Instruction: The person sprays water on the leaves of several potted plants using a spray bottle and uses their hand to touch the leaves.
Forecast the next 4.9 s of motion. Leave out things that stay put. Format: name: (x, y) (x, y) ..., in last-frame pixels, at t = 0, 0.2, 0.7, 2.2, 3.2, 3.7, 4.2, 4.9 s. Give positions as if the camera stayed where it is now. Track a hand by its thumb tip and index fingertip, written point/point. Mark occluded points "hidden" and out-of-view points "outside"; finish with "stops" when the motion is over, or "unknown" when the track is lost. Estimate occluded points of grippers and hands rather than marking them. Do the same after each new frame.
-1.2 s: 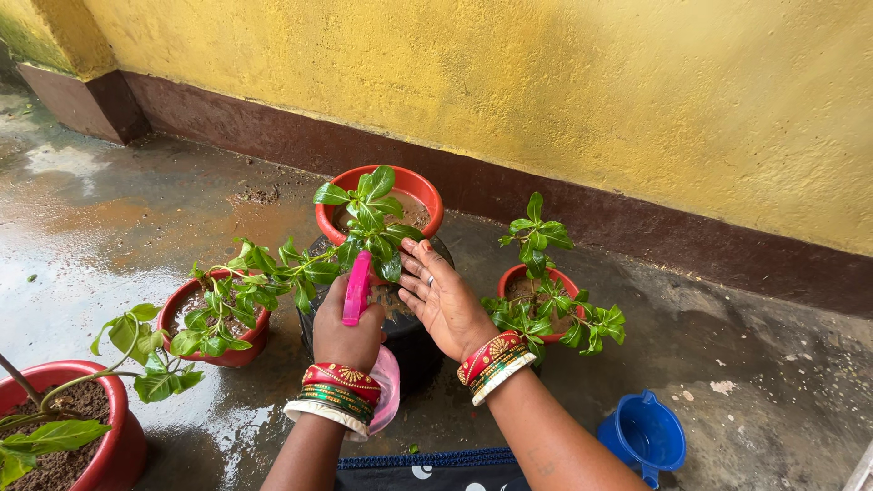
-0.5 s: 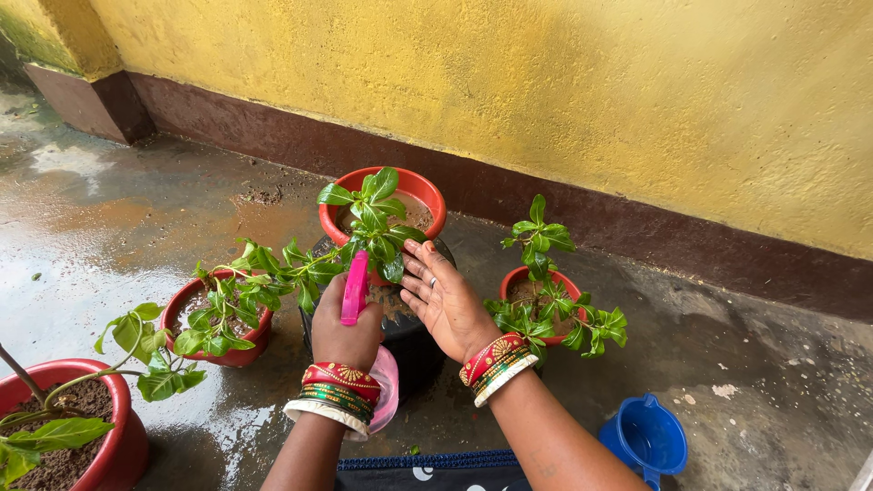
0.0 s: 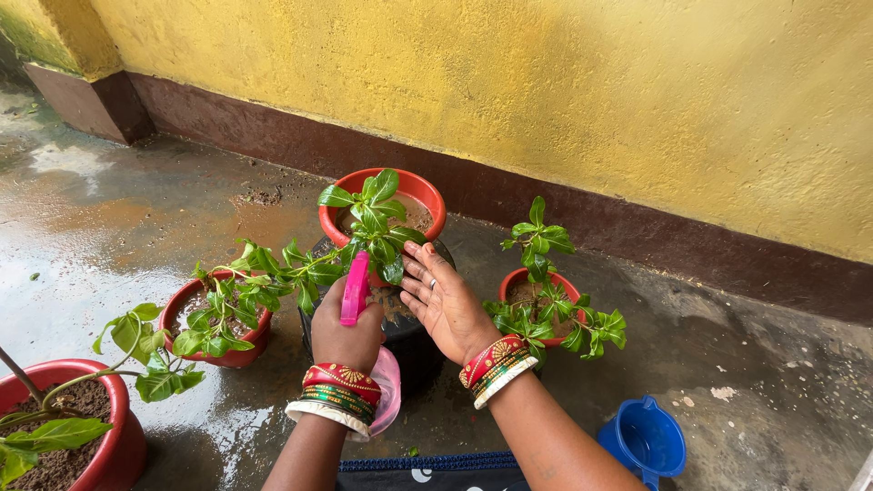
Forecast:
left hand: (374, 304)/(368, 278) (373, 305)/(369, 287) (376, 303)/(369, 281) (378, 304)/(373, 280) (384, 304)/(385, 292) (375, 299)/(373, 284) stops

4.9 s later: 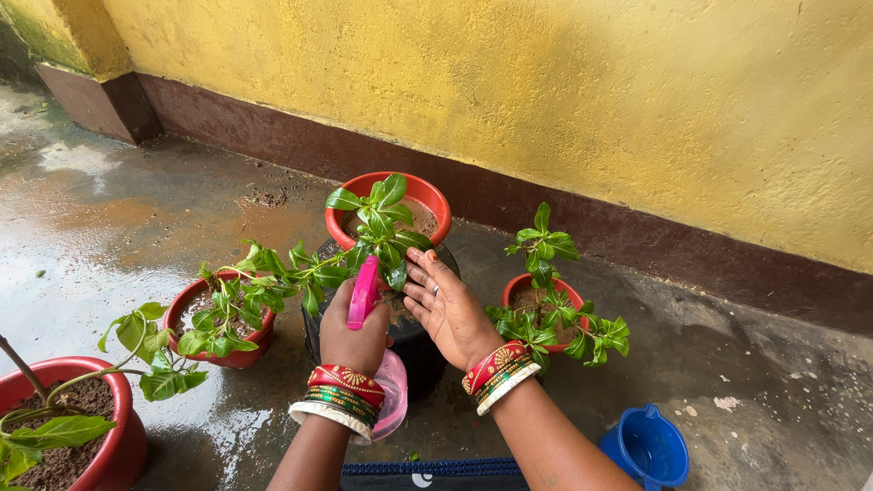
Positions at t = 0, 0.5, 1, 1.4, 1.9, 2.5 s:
pink spray bottle: (362, 300) (356, 298) (365, 297) (362, 297) (346, 296) (398, 312)
left hand: (383, 303)/(376, 284) (379, 299)/(377, 287) (386, 302)/(387, 286) (385, 297)/(378, 273) (375, 285)/(364, 284) (443, 324)/(383, 279)
right hand: (436, 255)/(409, 254) (436, 256)/(409, 253) (434, 254)/(406, 253) (424, 258)/(398, 254) (402, 301)/(404, 269) (399, 360)/(397, 328)

